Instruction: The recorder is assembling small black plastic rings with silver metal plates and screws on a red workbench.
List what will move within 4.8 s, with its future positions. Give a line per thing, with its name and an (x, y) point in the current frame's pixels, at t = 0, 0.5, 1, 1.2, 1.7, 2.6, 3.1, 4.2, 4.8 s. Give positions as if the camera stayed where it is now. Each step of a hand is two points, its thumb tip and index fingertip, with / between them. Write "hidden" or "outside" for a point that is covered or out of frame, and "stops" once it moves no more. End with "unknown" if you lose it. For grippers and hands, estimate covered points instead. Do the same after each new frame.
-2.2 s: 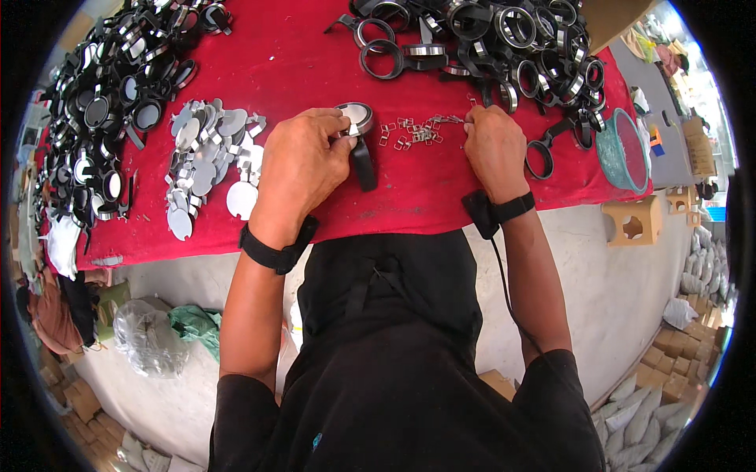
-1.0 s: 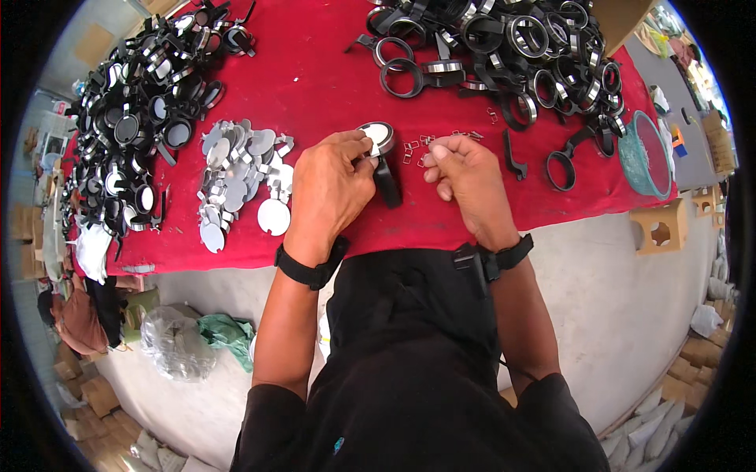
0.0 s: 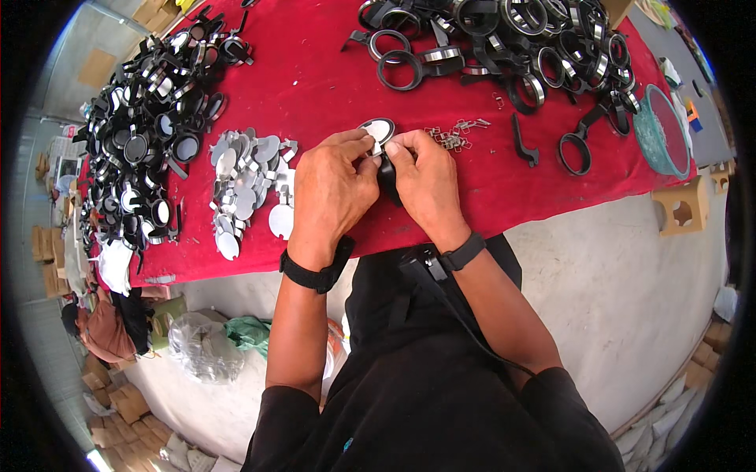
black plastic L-shaped handle piece: (522, 143) (522, 143) (522, 143) (522, 143) (517, 128) (399, 135) (414, 140) (508, 120) (508, 120)
left hand: (370, 159)/(368, 138) (371, 158)/(369, 139) (369, 153)/(368, 135) (374, 153)/(369, 136) (393, 178)/(370, 133) (386, 160)/(377, 137) (399, 169)/(388, 137) (397, 155)/(386, 134) (396, 155)/(386, 134)
right hand: (388, 146)/(393, 147) (396, 159)/(392, 143) (395, 169)/(389, 145) (398, 168)/(394, 141) (513, 141)/(521, 122) (412, 150)/(410, 135) (417, 146)/(423, 126) (414, 141)/(413, 148) (419, 151)/(415, 143)

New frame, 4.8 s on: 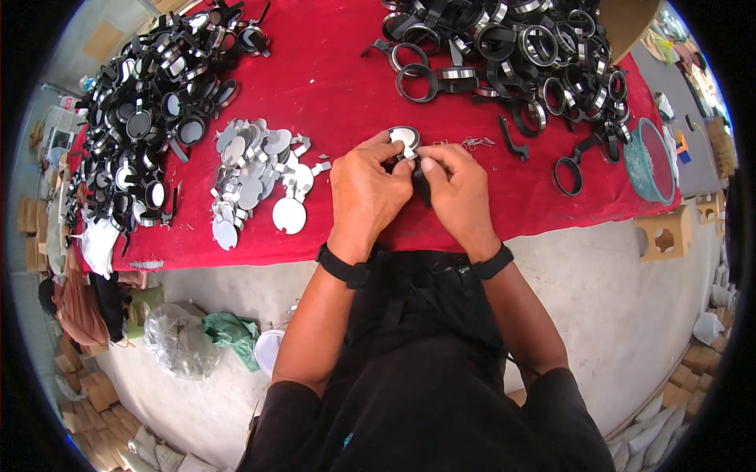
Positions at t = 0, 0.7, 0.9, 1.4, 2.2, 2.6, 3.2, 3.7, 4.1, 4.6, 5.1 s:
black plastic ring with handle and fitted silver lid: (404, 142) (406, 142) (405, 142) (406, 142) (405, 142) (407, 142) (416, 143) (415, 141) (415, 141) (263, 34) (253, 39)
black plastic L-shaped handle piece: (512, 140) (512, 140) (512, 140) (512, 140) (512, 140) (512, 140) (447, 134) (430, 144) (457, 157) (528, 139) (510, 137)
black plastic ring with handle and steel band: (416, 84) (416, 84) (416, 84) (416, 84) (416, 84) (416, 84) (416, 84) (416, 84) (416, 84) (416, 84) (394, 70)
left hand: (406, 162)/(398, 142) (407, 163)/(398, 142) (406, 164)/(396, 142) (407, 164)/(397, 141) (405, 163)/(397, 142) (414, 167)/(399, 140) (434, 180)/(406, 138) (425, 167)/(412, 140) (436, 178)/(410, 136) (286, 39)/(272, 7) (378, 74)/(374, 73)
right hand: (427, 160)/(424, 153) (423, 150)/(420, 157) (423, 149)/(419, 156) (421, 150)/(417, 156) (430, 165)/(424, 150) (483, 143)/(484, 123) (453, 148)/(450, 129) (423, 162)/(436, 142) (462, 166)/(464, 158) (524, 159)/(531, 144) (520, 154)/(527, 142)

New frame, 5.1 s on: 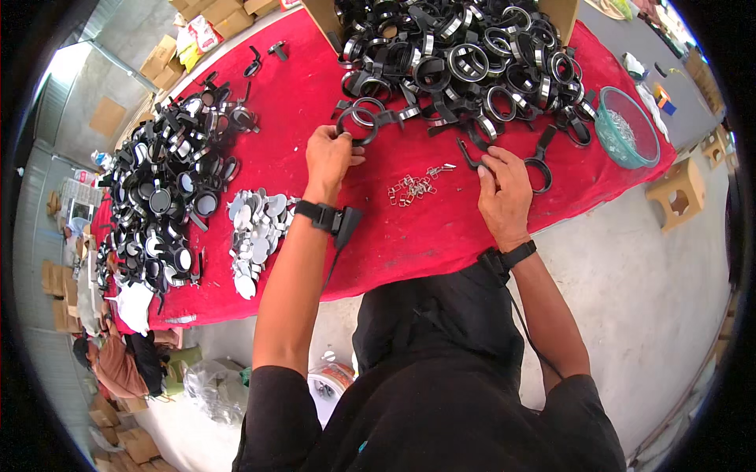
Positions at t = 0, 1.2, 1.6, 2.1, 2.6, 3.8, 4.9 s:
black plastic ring with handle and steel band: (357, 126) (365, 197) (365, 198) (347, 202) stops
round silver metal plate with tab: hidden (294, 269) (290, 251) (371, 223) (384, 224) (362, 201) (375, 190)
left hand: (348, 131)/(346, 130) (296, 270)/(284, 267) (286, 250)/(285, 250) (360, 227)/(356, 221) (374, 228)/(373, 218) (383, 227)/(389, 226) (382, 238)/(384, 236)
right hand: (484, 169)/(487, 156) (399, 222)/(402, 199) (398, 218)/(401, 200) (387, 217)/(388, 218) (412, 209)/(400, 213) (395, 233)/(388, 217) (403, 230)/(400, 211)

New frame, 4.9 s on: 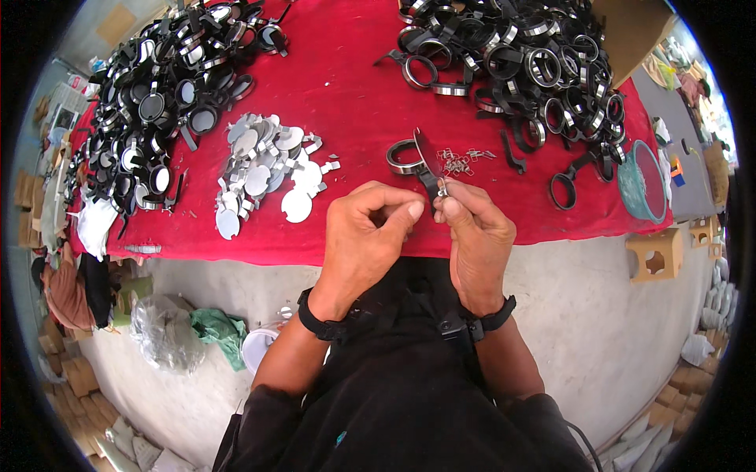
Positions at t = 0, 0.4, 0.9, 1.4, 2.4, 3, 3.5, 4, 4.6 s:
round silver metal plate with tab: (426, 152) (413, 160) (415, 161) (409, 163) (409, 165) (419, 176) (412, 200) (414, 176) (415, 138)
left hand: (416, 206)/(416, 205) (421, 199)/(424, 202) (422, 200)/(430, 198) (419, 200)/(426, 205) (417, 203)/(417, 200) (367, 214)/(387, 179) (406, 211)/(408, 196) (407, 194)/(408, 140) (402, 175)/(384, 134)
right hand: (444, 204)/(447, 183) (430, 208)/(432, 192) (430, 209)/(435, 192) (428, 209)/(430, 196) (430, 209)/(433, 196) (471, 197)/(456, 181) (467, 196)/(446, 198) (451, 203)/(441, 190) (438, 151)/(440, 138)

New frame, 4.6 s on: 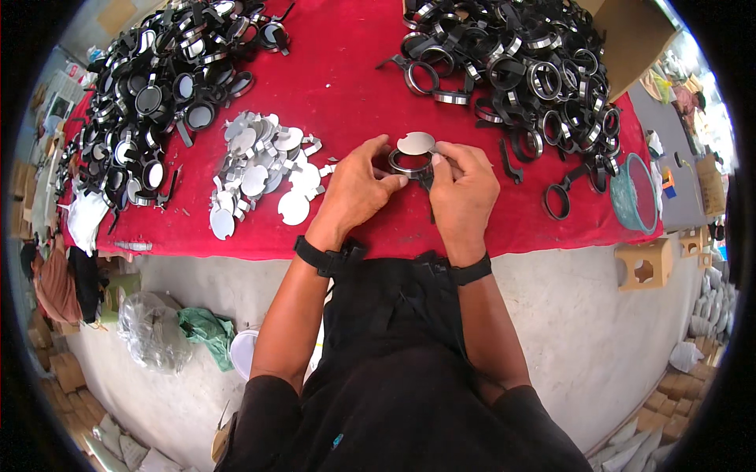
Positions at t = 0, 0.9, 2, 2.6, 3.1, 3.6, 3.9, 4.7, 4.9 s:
black plastic ring with handle and steel band: (410, 162) (413, 163) (408, 166) (385, 152) (398, 154) stops
round silver metal plate with tab: (416, 144) (418, 156) (404, 165) (377, 150) (387, 150) (390, 153) (393, 151) stops
small wire spring clip: hidden hidden hidden hidden hidden hidden (469, 163) (405, 168) (400, 172)
left hand: (400, 181)/(383, 138) (417, 178)/(401, 148) (397, 184)/(390, 149) (362, 157)/(359, 138) (375, 195)/(391, 153) (374, 184)/(389, 155) (378, 181)/(392, 151) (397, 179)/(396, 147) (395, 173)/(391, 151)
right hand: (438, 159)/(441, 145) (437, 171)/(440, 163) (420, 166)/(412, 159) (380, 148)/(384, 155) (390, 149)/(391, 163) (468, 171)/(471, 160) (479, 160)/(477, 159) (423, 175)/(415, 166) (415, 179)/(408, 173)

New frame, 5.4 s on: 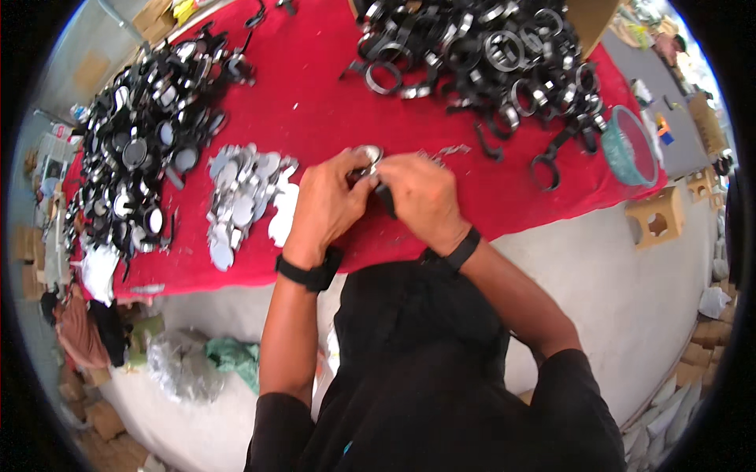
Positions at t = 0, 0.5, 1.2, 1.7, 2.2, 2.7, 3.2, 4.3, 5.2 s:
small metal pin: hidden hidden hidden hidden hidden (468, 150) (430, 159) (378, 170) (376, 171)
right hand: (391, 177)/(380, 171) (396, 184)/(387, 173) (385, 178)/(376, 170) (387, 179)/(377, 173) (473, 149)/(475, 149) (475, 155)/(476, 150) (436, 153)/(432, 154) (381, 163)/(379, 168) (382, 173)/(379, 174)

